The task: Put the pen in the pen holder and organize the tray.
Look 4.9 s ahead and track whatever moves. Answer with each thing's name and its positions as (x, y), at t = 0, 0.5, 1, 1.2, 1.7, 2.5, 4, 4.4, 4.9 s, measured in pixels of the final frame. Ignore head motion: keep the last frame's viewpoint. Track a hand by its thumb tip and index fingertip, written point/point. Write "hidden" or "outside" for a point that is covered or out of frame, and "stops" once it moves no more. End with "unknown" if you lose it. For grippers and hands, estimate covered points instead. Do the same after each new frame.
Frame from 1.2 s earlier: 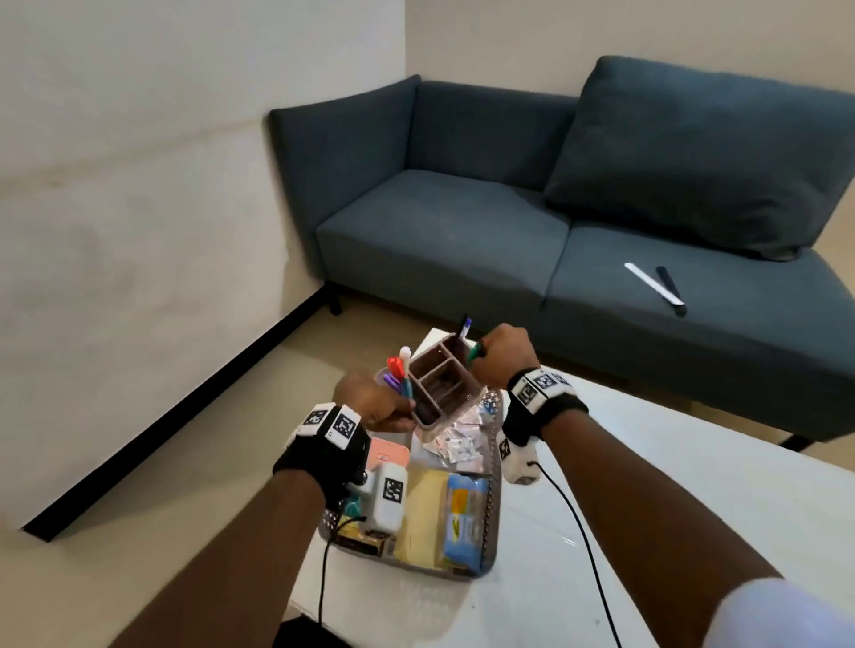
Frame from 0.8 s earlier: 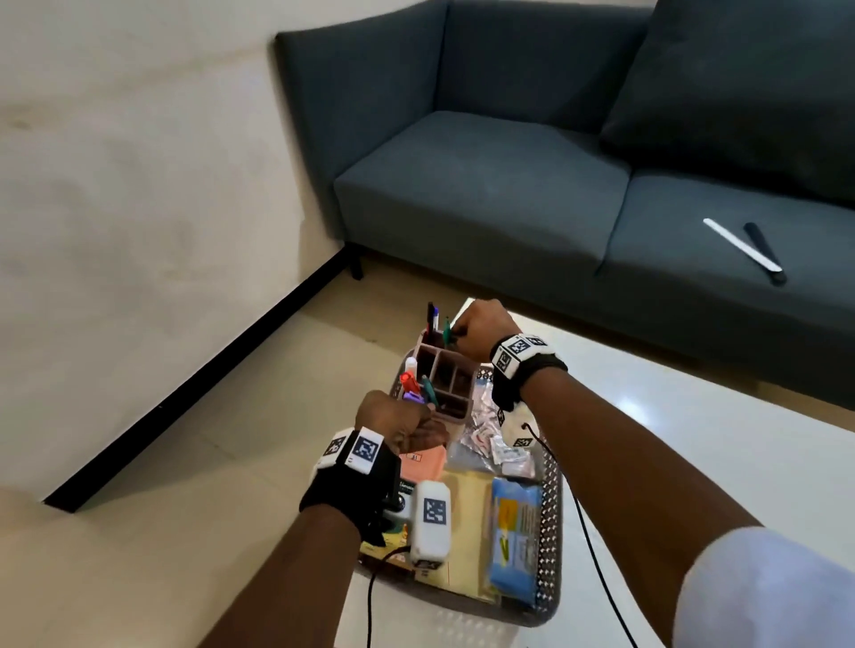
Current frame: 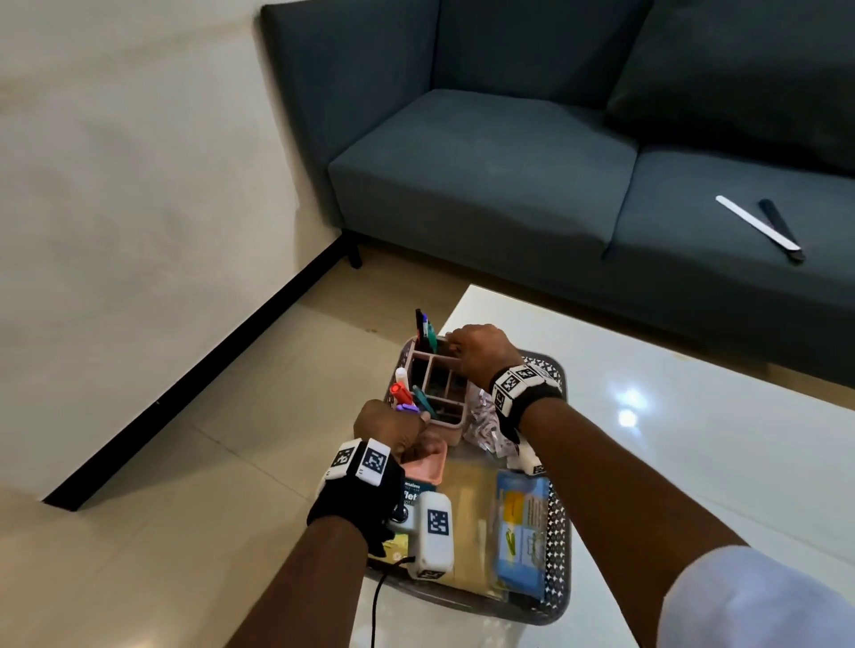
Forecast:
red-handled scissors: hidden outside outside outside outside outside (479, 489) (480, 498) (480, 498)
silver stapler: hidden hidden outside outside outside (483, 515) hidden (447, 539) (447, 539)
left hand: (430, 417)/(421, 428) (443, 453)/(434, 446) outside outside outside (503, 525)/(462, 476) (446, 506)/(442, 500) (659, 520)/(636, 490) outside
right hand: (436, 356)/(448, 348) (508, 354)/(507, 344) outside outside outside outside (484, 483)/(503, 468) (634, 443)/(645, 461) outside

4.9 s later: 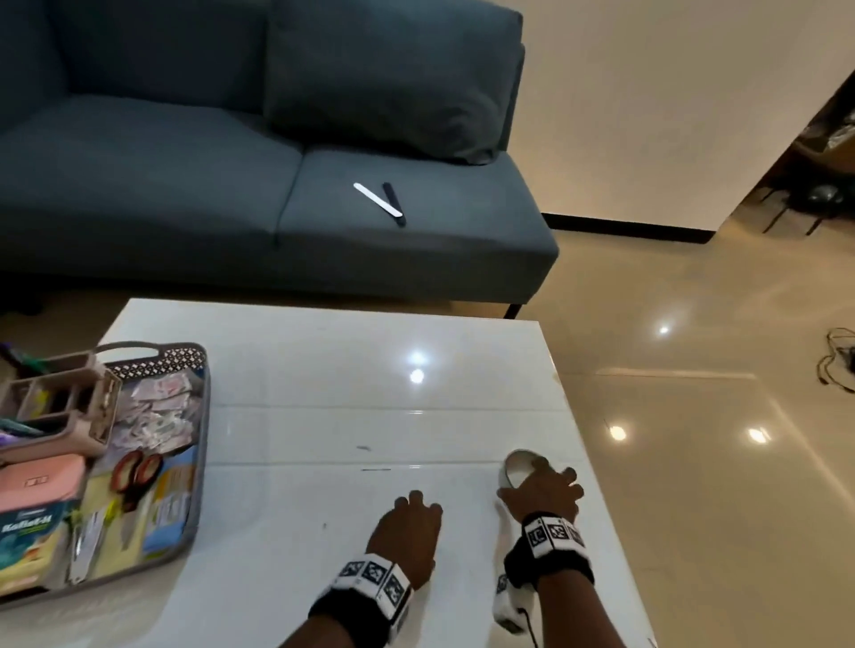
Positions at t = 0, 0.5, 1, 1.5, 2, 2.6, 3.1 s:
grey perforated tray: (91, 468) (91, 468) (91, 468) (91, 468) (96, 465) (137, 369) (138, 356)
roll of tape: (525, 470) (410, 414) (205, 420) (245, 387) stops
left hand: (428, 556)/(430, 516) (356, 532)/(355, 483) (153, 523)/(157, 512) outside outside (37, 399)/(21, 398) (37, 383)/(29, 386)
right hand: (498, 494)/(531, 468) (368, 441)/(382, 445) (143, 436)/(156, 381) (158, 461)/(203, 442) (177, 481)/(179, 484) (186, 408)/(203, 410) (180, 374)/(204, 390)

